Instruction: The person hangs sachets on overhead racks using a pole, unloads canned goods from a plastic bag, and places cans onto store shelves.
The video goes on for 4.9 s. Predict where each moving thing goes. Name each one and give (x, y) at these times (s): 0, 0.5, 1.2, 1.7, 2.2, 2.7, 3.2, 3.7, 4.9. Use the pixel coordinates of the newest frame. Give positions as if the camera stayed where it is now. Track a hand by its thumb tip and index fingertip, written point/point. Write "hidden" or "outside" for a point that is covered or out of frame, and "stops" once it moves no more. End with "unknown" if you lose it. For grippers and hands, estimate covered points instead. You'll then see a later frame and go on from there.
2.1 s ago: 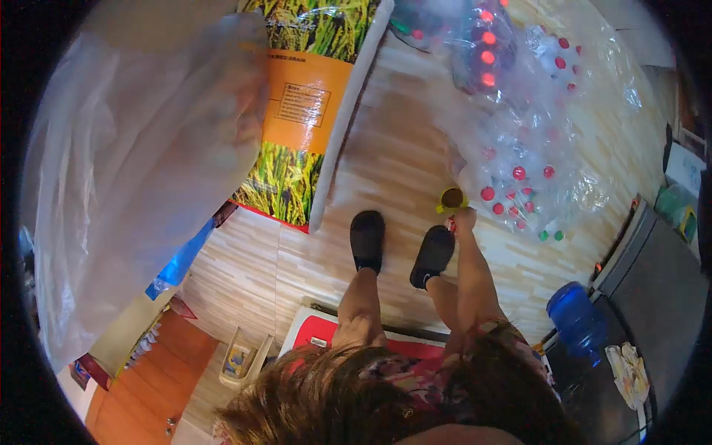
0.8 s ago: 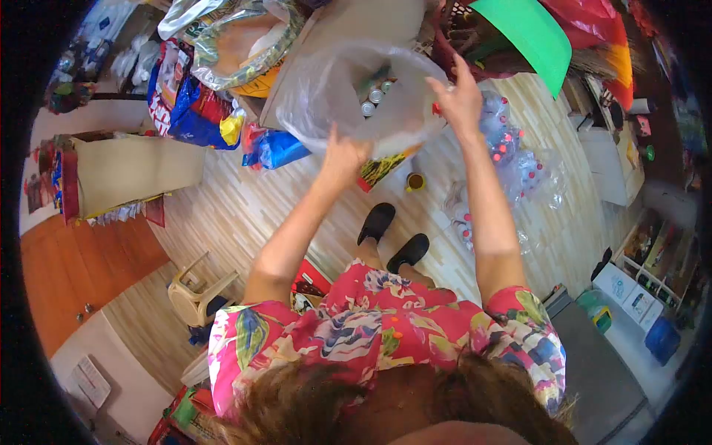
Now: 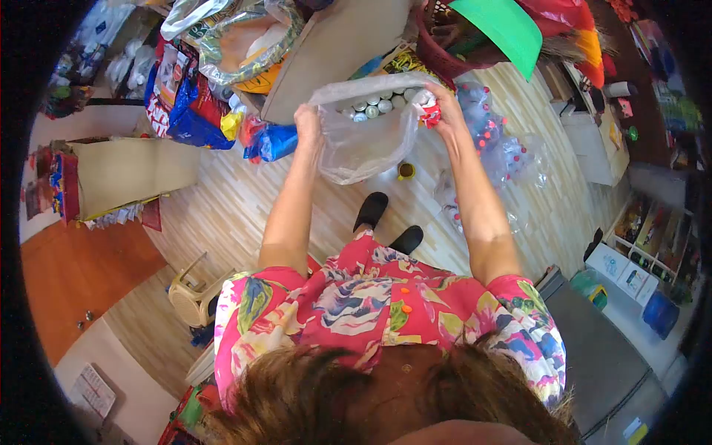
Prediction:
large translucent plastic bag of cans: (367, 125) (441, 225) (562, 291) (606, 255) (612, 180) (592, 107) (573, 45) outside (554, 21)
crumpled red and white wrapper: (428, 110) (530, 272) (582, 337) (627, 289) (658, 209) (639, 106) (614, 44) hidden outside
left hand: (316, 105)/(320, 104) (444, 226)/(449, 216) (585, 280)/(585, 277) (635, 239)/(628, 242) (646, 196)/(648, 176) (636, 109)/(635, 111) (623, 39)/(621, 37) outside (581, 8)/(579, 9)
right hand: (425, 84)/(420, 83) (543, 252)/(535, 247) (601, 331)/(603, 314) (640, 278)/(639, 267) (658, 197)/(655, 195) (638, 95)/(635, 96) (615, 44)/(609, 33) (595, 26)/(591, 24) outside

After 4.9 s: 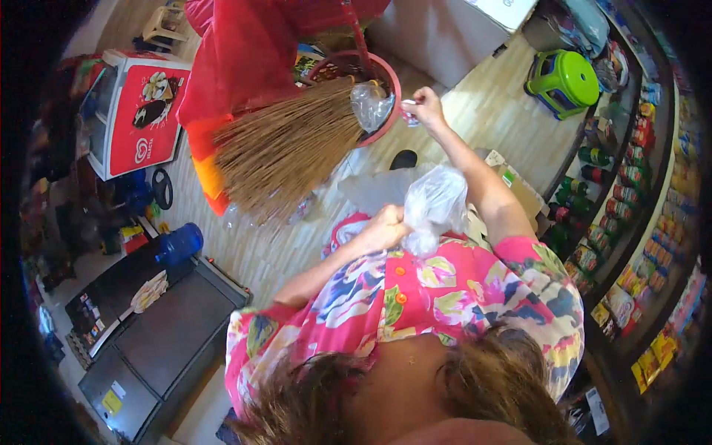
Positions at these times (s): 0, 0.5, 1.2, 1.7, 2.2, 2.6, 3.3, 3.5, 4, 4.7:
large translucent plastic bag of cans: (423, 206) (393, 194) (444, 179) (572, 167) (653, 146) (678, 133) hidden hidden hidden hidden
crumpled red and white wrapper: (409, 112) (404, 107) (395, 98) stops
left hand: (417, 225)/(421, 225) (389, 219)/(394, 223) (433, 193)/(444, 189) (596, 179)/(596, 176) outside outside outside outside outside outside
right hand: (401, 104)/(413, 99) (370, 108)/(372, 107) (422, 120)/(416, 105) (531, 164)/(525, 144) (611, 111)/(609, 99) (644, 87)/(642, 80) unknown

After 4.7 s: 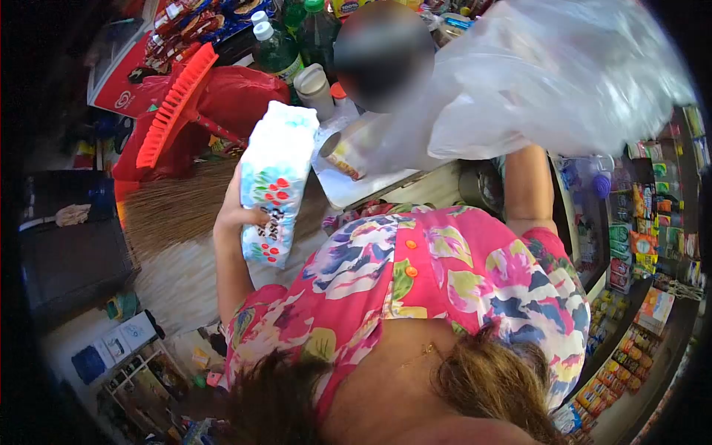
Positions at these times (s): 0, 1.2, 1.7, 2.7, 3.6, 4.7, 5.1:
large translucent plastic bag of cans: (512, 95) (352, 27) (352, 27) (334, 101) (371, 137) (367, 140) (352, 155)
white and blue Those Days pad pack: (276, 184) (457, 73) (469, 140) (450, 122) stops
left hand: (260, 219)/(264, 154) (490, 100)/(433, 20) (475, 122)/(466, 120) (374, 123)/(369, 109) (333, 141)/(344, 137) (343, 161)/(325, 156) (273, 159)/(281, 150)
right hand: (507, 49)/(501, 38) (527, 142)/(494, 38) (483, 131)/(474, 122) (373, 114)/(354, 101) (379, 147)/(384, 111) (364, 172)/(353, 161) (402, 185)/(396, 177)

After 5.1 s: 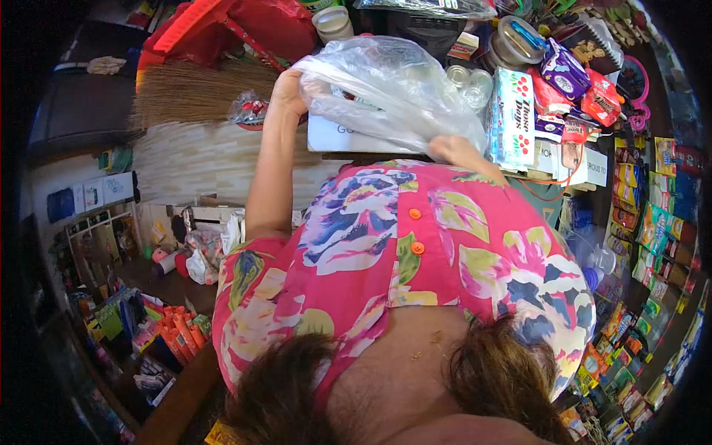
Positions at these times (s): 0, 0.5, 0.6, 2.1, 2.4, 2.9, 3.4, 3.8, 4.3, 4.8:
large translucent plastic bag of cans: (392, 95) (397, 86) (398, 87) (389, 104) (392, 95) (392, 95) (392, 95) (392, 95) (392, 95) (431, 91)
Century tuna can with white and orange label: hidden hidden (329, 92) (329, 92) (338, 99) (348, 95) (344, 98) (312, 111) (317, 109) (368, 116)
Century tuna can with white and yellow label: hidden hidden (359, 113) (359, 113) (356, 113) (356, 104) (358, 105) (359, 107) (358, 110) (401, 121)
left hand: (306, 63)/(320, 57) (352, 92)/(364, 75) (335, 96)/(343, 70) (330, 110)/(336, 83) (348, 112)/(351, 94) (357, 113)/(351, 80) (342, 118)/(342, 87) (308, 107)/(332, 100) (320, 100)/(367, 85) (343, 100)/(392, 96)
right hand: (429, 151)/(428, 140) (430, 99)/(448, 55) (431, 99)/(450, 61) (398, 159)/(388, 153) (385, 144)/(382, 134) (366, 125)/(366, 110) (374, 121)/(369, 103) (382, 117)/(372, 100) (389, 93)/(389, 86) (482, 91)/(480, 71)

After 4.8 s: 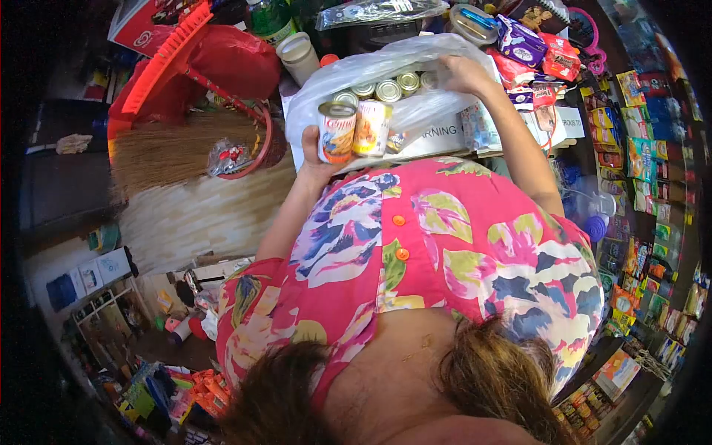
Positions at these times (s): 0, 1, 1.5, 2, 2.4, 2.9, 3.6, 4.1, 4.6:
large translucent plastic bag of cans: (395, 95) (400, 106) (413, 90) (414, 103) (426, 110) stops
Century tuna can with white and orange label: (336, 132) (350, 97) (354, 87) (352, 97) (356, 95) (346, 101) (343, 104) (428, 131) (535, 288)
Century tuna can with white and yellow label: (372, 128) (380, 95) (383, 84) (384, 93) (388, 91) (382, 95) (382, 99) (464, 150) (535, 317)
Century tuna can with white label: hidden hidden (435, 83) (435, 83) (436, 82) (438, 83) (443, 85) (524, 184) (532, 351)
left hand: (310, 127)/(358, 110) (326, 88)/(369, 75) (332, 82)/(365, 64) (325, 93)/(363, 70) (330, 90)/(365, 64) (319, 98)/(358, 63) (312, 99)/(360, 70) (411, 105)/(469, 116) (548, 274)/(548, 304)
right hand: (445, 80)/(437, 61) (444, 134)/(437, 130) (461, 66)/(459, 43) (468, 87)/(456, 62) (452, 91)/(438, 73) (415, 102)/(401, 79) (456, 101)/(461, 76) (534, 220)/(540, 192) (524, 376)/(549, 349)

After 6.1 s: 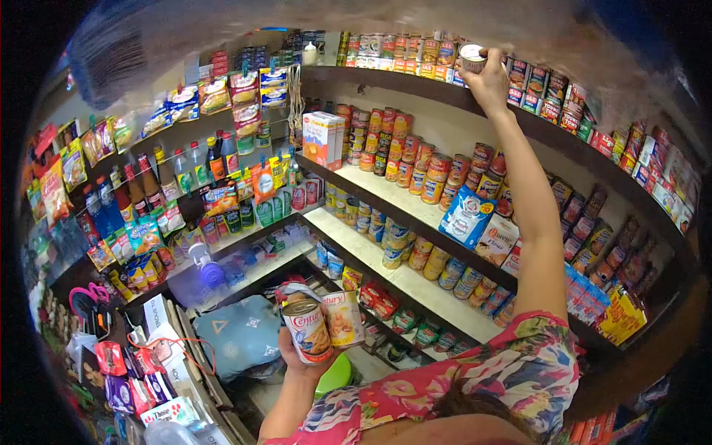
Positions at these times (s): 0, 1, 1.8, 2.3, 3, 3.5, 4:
Century tuna can with white and orange label: (307, 328) (387, 306) (382, 305) (382, 233) (379, 133) (361, 51) (373, 46)
Century tuna can with white and yellow label: (343, 319) (413, 292) (406, 293) (407, 224) (404, 127) (381, 51) (389, 46)
Century tuna can with white label: (473, 61) (453, 71) hidden hidden (435, 63) (418, 62) (420, 67)
left hand: (277, 329)/(324, 295) (364, 307)/(397, 273) (352, 309)/(393, 286) unknown
right hand: (463, 69)/(483, 51) (448, 75)/(466, 59) (440, 67)/(446, 57) unknown

